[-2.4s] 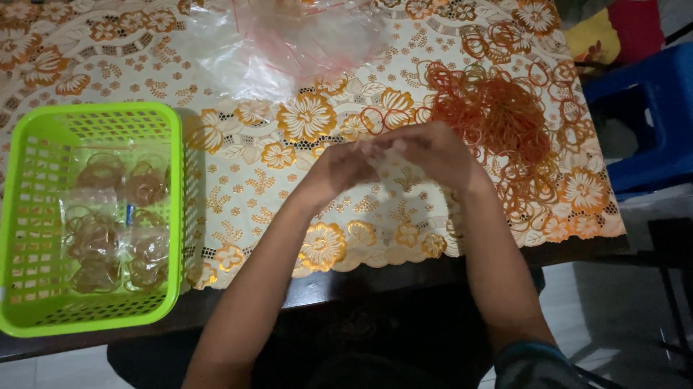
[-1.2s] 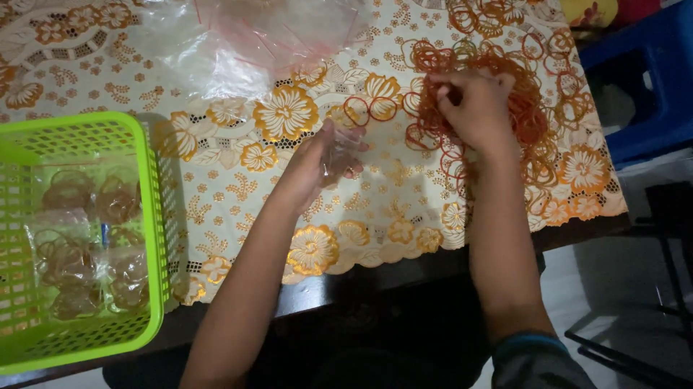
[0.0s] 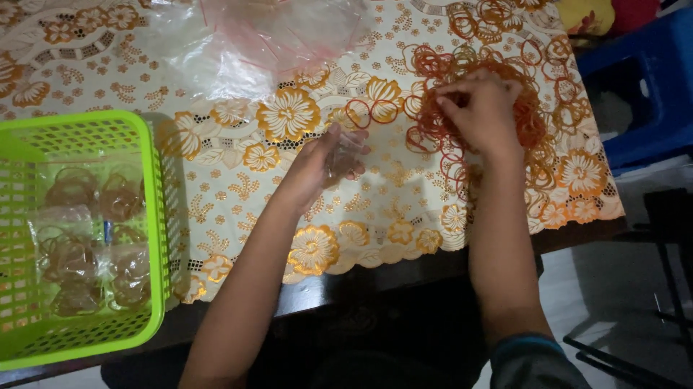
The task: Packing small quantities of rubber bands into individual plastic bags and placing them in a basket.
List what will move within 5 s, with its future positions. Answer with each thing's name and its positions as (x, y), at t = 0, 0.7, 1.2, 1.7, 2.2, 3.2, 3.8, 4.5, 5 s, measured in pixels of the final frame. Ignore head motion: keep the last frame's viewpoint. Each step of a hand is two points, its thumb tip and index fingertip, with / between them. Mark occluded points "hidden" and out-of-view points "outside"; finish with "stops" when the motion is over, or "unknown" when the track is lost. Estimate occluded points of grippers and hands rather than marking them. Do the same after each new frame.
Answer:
small clear zip bag with rubber bands: (345, 156) (345, 156) (344, 157) (344, 156) (343, 156) (344, 157) (343, 156) (327, 155) (317, 155)
small bunch of rubber bands: hidden hidden hidden hidden hidden hidden (436, 92) (361, 124) (362, 130)
left hand: (337, 124)/(365, 151) (337, 125)/(363, 149) (337, 126)/(365, 151) (335, 123)/(366, 139) (337, 126)/(364, 153) (338, 125)/(364, 151) (334, 125)/(365, 152) (296, 120)/(359, 122) (286, 117)/(348, 119)
right hand: (436, 101)/(437, 91) (425, 98)/(416, 90) (436, 104)/(435, 95) (447, 123)/(442, 115) (430, 92)/(426, 82) (447, 78)/(444, 76) (432, 86)/(428, 81) (367, 122)/(365, 113) (381, 129)/(359, 113)

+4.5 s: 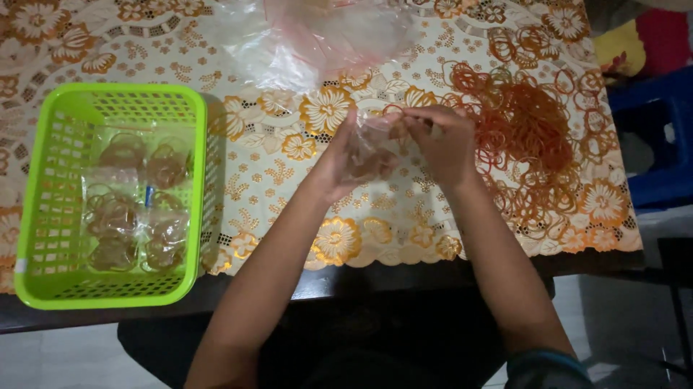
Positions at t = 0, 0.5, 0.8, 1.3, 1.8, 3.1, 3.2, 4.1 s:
small clear zip bag with rubber bands: (367, 146) (357, 145) (363, 146) (373, 153) (389, 171) (420, 175) (430, 175) (427, 164)
small bunch of rubber bands: (398, 123) (401, 128) (384, 165) hidden hidden hidden hidden hidden
left hand: (344, 109)/(400, 119) (335, 106)/(391, 115) (342, 108)/(391, 122) (360, 113)/(408, 137) (395, 143)/(408, 165) (422, 139)/(450, 159) (428, 138)/(459, 164) (419, 129)/(457, 151)
right hand: (405, 122)/(404, 113) (420, 129)/(401, 112) (394, 161)/(383, 165) (426, 139)/(420, 146) (403, 156)/(397, 175) (528, 151)/(520, 151) (536, 187)/(532, 171) (518, 175)/(518, 165)

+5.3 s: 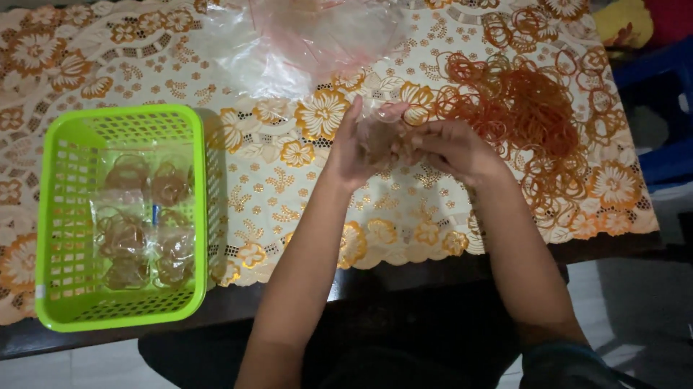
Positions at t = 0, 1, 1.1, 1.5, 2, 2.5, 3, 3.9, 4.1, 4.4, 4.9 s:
small clear zip bag with rubber bands: (377, 134) (419, 155) (418, 158) (415, 163) (418, 177) (399, 168) (400, 155) (399, 150) stops
left hand: (354, 96)/(408, 104) (418, 121)/(442, 140) (422, 130)/(436, 150) (421, 132)/(435, 153) (426, 149)/(431, 180) (415, 126)/(415, 181) (407, 128)/(418, 135) (412, 135)/(410, 129) (404, 130)/(407, 126) stops
right hand: (412, 139)/(401, 139) (440, 115)/(439, 111) (423, 125)/(420, 120) (420, 147)/(412, 145) (412, 180)/(401, 189) (408, 171)/(392, 158) (421, 144)/(414, 137) (416, 132)/(412, 128) (415, 135)/(415, 127) (417, 136)/(415, 130) (416, 133)/(413, 134)

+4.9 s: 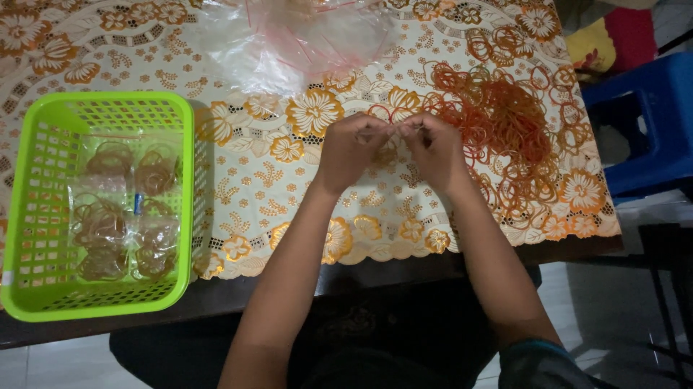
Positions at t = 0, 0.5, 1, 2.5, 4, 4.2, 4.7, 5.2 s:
small clear zip bag with rubber bands: (387, 148) (387, 149) (388, 148) (416, 140) (395, 144) stops
left hand: (391, 128)/(395, 129) (396, 131)/(392, 132) (395, 131)/(393, 130) (405, 147)/(408, 144) (393, 125)/(397, 122) (386, 118)/(396, 114) (393, 129)/(400, 122) (392, 130)/(399, 123)
right hand: (404, 133)/(401, 134) (399, 133)/(400, 133) (396, 133)/(397, 129) (437, 114)/(432, 121) (409, 125)/(407, 125) (407, 119)/(403, 121) (407, 121)/(404, 121) (399, 128)/(400, 123)

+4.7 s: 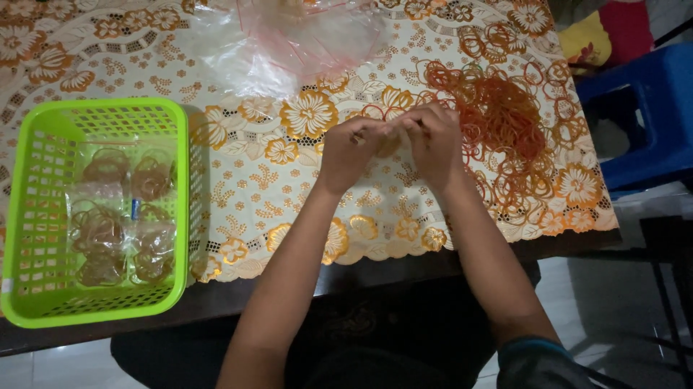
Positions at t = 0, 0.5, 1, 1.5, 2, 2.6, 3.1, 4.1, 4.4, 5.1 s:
left hand: (386, 128)/(393, 121) (385, 129)/(392, 123) (379, 121)/(375, 121) (391, 128)/(381, 110) (391, 127)/(396, 120) (381, 122)/(384, 117) (359, 119)/(367, 112) (382, 117)/(377, 123) (393, 123)/(387, 127) (384, 121)/(384, 125)
right hand: (400, 120)/(397, 120) (392, 127)/(393, 122) (414, 113)/(414, 113) (414, 114)/(412, 116) (403, 125)/(400, 122) (406, 117)/(410, 118) (420, 112)/(416, 110) (389, 126)/(385, 142) (393, 120)/(385, 145) (395, 126)/(378, 146)

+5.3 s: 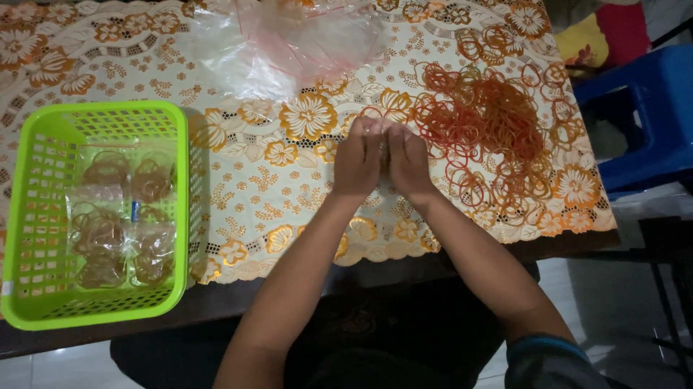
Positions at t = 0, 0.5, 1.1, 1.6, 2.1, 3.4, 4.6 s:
small clear zip bag with rubber bands: (383, 140) (384, 142) (382, 143) (378, 145) (372, 150) (235, 210) (111, 240)
left hand: (382, 122)/(383, 124) (380, 122)/(383, 125) (381, 121)/(378, 124) (369, 123)/(373, 120) (367, 130)/(370, 122) (217, 242)/(211, 236) (120, 257)/(110, 239)
right hand: (392, 127)/(378, 151) (389, 122)/(376, 149) (392, 120)/(382, 127) (392, 120)/(386, 133) (389, 129)/(382, 127) (274, 192)/(275, 193) (126, 278)/(126, 243)

